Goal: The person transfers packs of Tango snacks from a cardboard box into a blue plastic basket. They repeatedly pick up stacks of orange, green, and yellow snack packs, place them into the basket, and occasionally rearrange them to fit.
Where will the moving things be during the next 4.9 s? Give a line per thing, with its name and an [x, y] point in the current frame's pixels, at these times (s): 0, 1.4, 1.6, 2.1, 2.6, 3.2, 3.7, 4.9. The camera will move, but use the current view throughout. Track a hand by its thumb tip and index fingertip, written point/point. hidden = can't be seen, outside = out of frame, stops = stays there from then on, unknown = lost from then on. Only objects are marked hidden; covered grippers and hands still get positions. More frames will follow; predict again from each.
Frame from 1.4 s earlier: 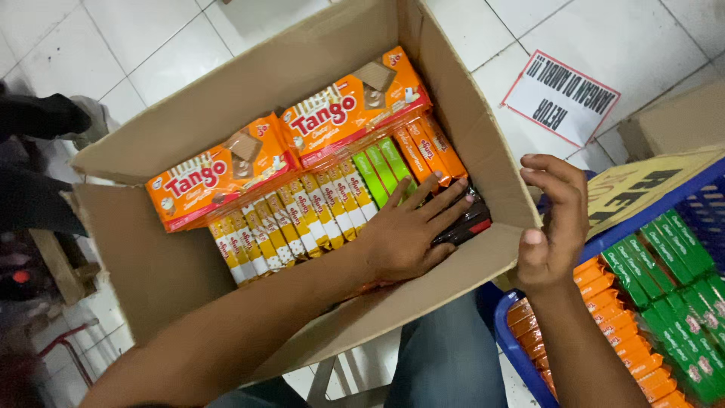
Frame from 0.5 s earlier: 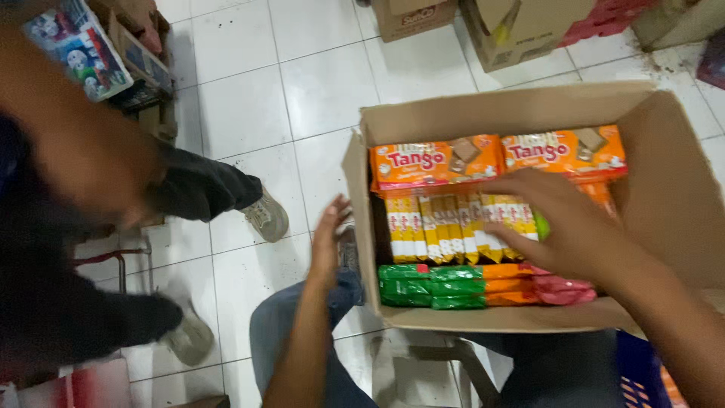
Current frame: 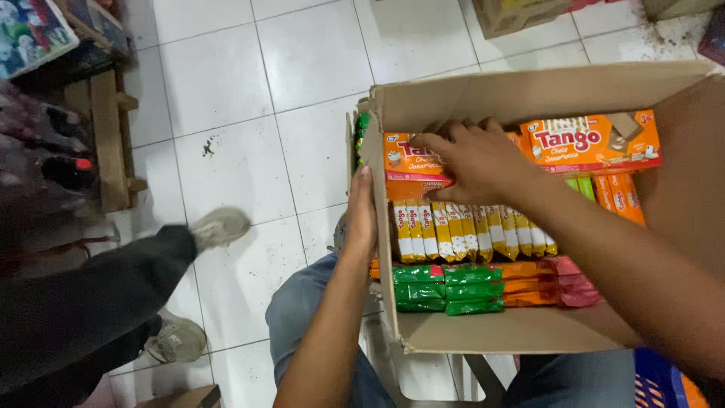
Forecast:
stack of orange Tango packs: [439, 162] [400, 192] stops
stack of orange Tango packs: [591, 141] [591, 141] [591, 141] [580, 149] [458, 190] [455, 192] [527, 247] [527, 247]
left hand: [367, 167]/[364, 167] [378, 154]/[388, 155] [376, 158]/[390, 157] [368, 169]/[375, 167] [370, 170]/[374, 168] [372, 166]/[378, 163] [464, 362]/[449, 337] outside
right hand: [428, 204]/[415, 146] [402, 169]/[419, 168] [415, 172]/[436, 160] [579, 190]/[561, 126] [461, 182]/[478, 165] [455, 183]/[477, 151] outside outside

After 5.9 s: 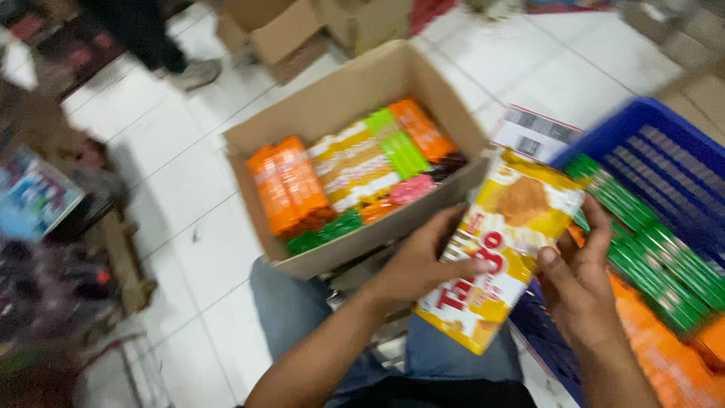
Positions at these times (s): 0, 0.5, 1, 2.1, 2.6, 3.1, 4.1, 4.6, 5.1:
stack of yellow Tango packs: [498, 249] [290, 156] [262, 172] hidden hidden [255, 219] stops
stack of orange Tango packs: hidden hidden hidden outside outside outside [284, 135] [254, 181] hidden
left hand: [490, 273]/[481, 219] [293, 157]/[266, 155] [334, 172]/[314, 136] outside/[658, 392] outside/[667, 397] [686, 326]/[659, 208] [300, 164]/[288, 144] [280, 210]/[225, 186] outside/[613, 394]

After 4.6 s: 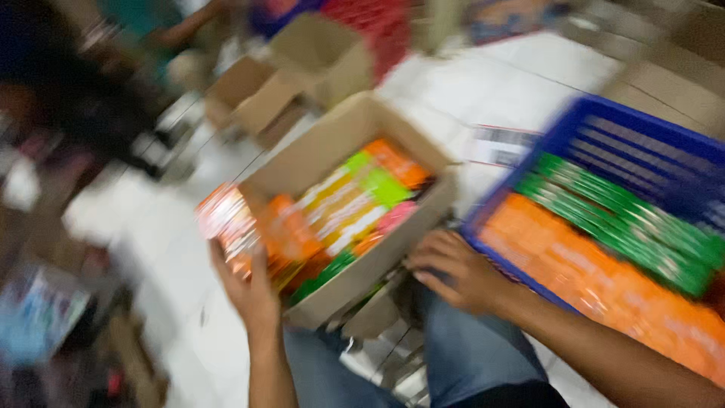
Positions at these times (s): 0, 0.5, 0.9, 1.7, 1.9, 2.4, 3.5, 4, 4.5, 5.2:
stack of orange Tango packs: [232, 227] hidden hidden hidden hidden [144, 333] stops
stack of orange Tango packs: hidden outside outside outside outside [290, 250] [162, 264] [156, 269] [165, 269] [165, 269]
left hand: [265, 251]/[212, 245] [630, 363]/[622, 332] [636, 363]/[613, 337] [635, 362]/[618, 324] [605, 322]/[592, 256] [310, 277]/[289, 257] [153, 273]/[169, 271] [110, 281]/[153, 276] [117, 290]/[154, 268] [440, 366]/[444, 358]
right hand: [419, 276]/[410, 272] outside outside outside outside [385, 257]/[391, 204] [435, 294]/[444, 256] [435, 287]/[444, 252] [445, 276]/[451, 241] [648, 294]/[651, 256]

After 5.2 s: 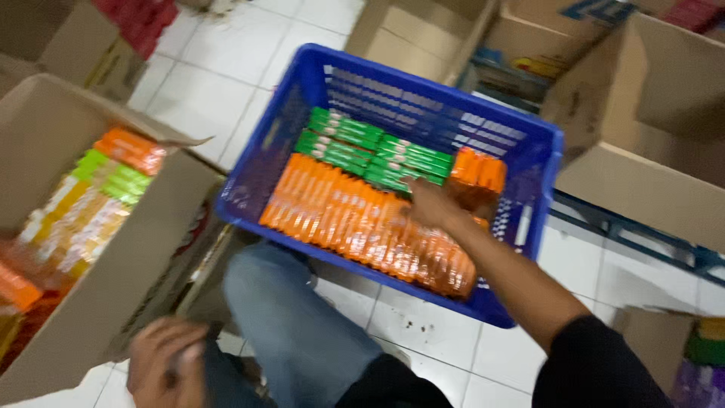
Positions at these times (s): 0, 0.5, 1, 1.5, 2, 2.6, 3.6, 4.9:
stack of orange Tango packs: [466, 168] [471, 175] [469, 179] [233, 270] outside [32, 246] [51, 254] [51, 254]
stack of orange Tango packs: [491, 175] [491, 175] hidden hidden hidden hidden [480, 186] [199, 231]
left hand: [195, 348]/[206, 337] [405, 307]/[405, 282] [412, 311]/[400, 279] [242, 318]/[206, 197] outside [33, 231]/outside [377, 244]/[370, 241] [176, 266]/[171, 218]
right hand: [402, 217]/[403, 185] [466, 175]/[460, 159] [468, 198]/[458, 168] [286, 247]/[280, 118] [165, 296]/[164, 230] [298, 268]/[294, 228] [462, 185]/[482, 164] [212, 168]/[221, 139]

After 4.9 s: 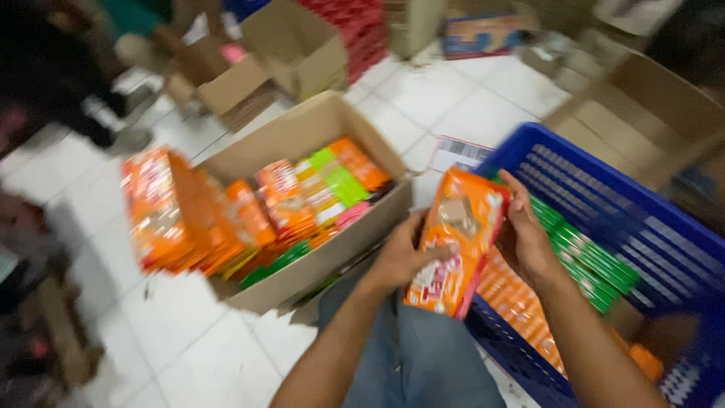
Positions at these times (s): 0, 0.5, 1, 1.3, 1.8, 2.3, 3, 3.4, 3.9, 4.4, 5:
stack of orange Tango packs: [285, 201] [285, 201] [285, 201] [285, 201] [285, 201] [285, 201] [314, 186] [318, 179] [319, 164] [329, 164] [312, 162]
stack of orange Tango packs: [457, 241] [293, 167] [347, 165] [370, 155] [364, 145] [359, 139] stops
left hand: [454, 263]/[447, 223] [299, 163]/[286, 171] [345, 157]/[308, 162] [373, 142]/[342, 143] [384, 185]/[347, 150] [339, 168]/[304, 148] [312, 180]/[294, 183] [319, 173]/[310, 183] [333, 158]/[307, 166] [319, 187]/[318, 161] [328, 156]/[289, 154]
right hand: [516, 205]/[502, 181] [410, 267]/[423, 239] [410, 269]/[421, 240] [411, 267]/[420, 240] [400, 172]/[408, 150] [409, 168]/[410, 153] stops

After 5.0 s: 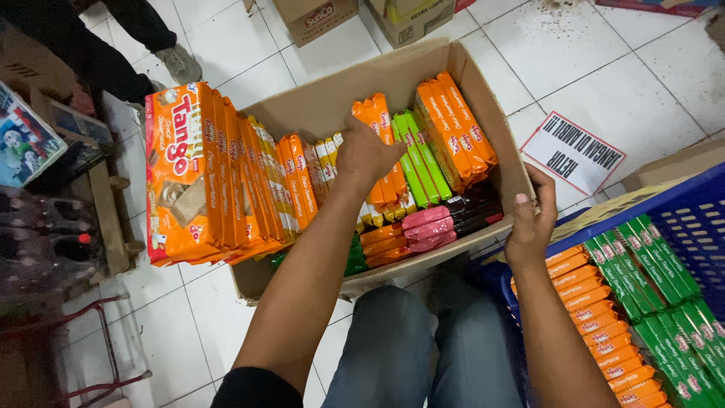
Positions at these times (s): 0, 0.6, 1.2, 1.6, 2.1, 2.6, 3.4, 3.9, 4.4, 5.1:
stack of orange Tango packs: [186, 173] [186, 173] [186, 173] [186, 173] [186, 173] [186, 173] [186, 173] [186, 173] [190, 168] [310, 128]
stack of orange Tango packs: [379, 147] [396, 143] [382, 147] [377, 140] [386, 146] [409, 140] [418, 141] [415, 151] stops
stack of orange Tango packs: [455, 129] [455, 129] [437, 135] [432, 142] [453, 130] [453, 129] [458, 130] stops
left hand: [403, 145]/[349, 127] [419, 150]/[366, 120] [405, 179]/[378, 129] [391, 181]/[368, 132] [403, 181]/[368, 145] [431, 169]/[385, 128] [428, 168]/[401, 144] [339, 338]/[343, 294] [147, 323]/[97, 266] [311, 192]/[255, 159]
right hand: [521, 200]/[526, 170] [492, 164]/[480, 146] [437, 145]/[430, 151] [454, 152]/[420, 138] [410, 124]/[457, 104] [447, 96]/[451, 94] [485, 114]/[480, 77] [474, 121]/[473, 76] [119, 258]/[202, 206] [299, 260]/[316, 178]

